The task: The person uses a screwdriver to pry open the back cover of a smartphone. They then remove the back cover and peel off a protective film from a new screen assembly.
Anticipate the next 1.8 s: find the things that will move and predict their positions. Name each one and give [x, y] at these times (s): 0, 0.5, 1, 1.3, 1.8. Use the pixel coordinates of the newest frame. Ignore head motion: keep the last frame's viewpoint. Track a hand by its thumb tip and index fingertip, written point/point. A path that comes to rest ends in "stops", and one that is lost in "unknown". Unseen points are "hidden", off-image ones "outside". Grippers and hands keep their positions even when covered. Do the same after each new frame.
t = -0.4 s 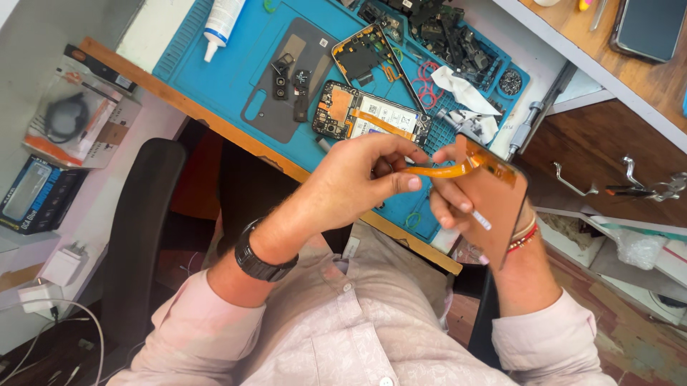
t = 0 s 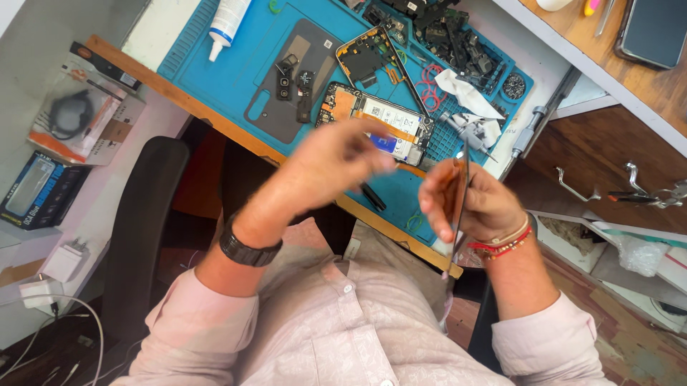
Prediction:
replacement screen assembly with orange flex cable: [459, 212] [467, 210] [467, 219] [466, 223] [433, 224]
opened smartphone body with exposed battery: [374, 123] [374, 123] [400, 106] [398, 138] [389, 144]
left hand: [386, 161]/[379, 137] [354, 125]/[316, 110] [400, 108]/[367, 69] [386, 119]/[376, 76] [386, 129]/[386, 104]
right hand: [474, 195]/[434, 184] [483, 202]/[434, 175] [480, 226]/[433, 177] [477, 232]/[443, 167] [429, 225]/[399, 165]

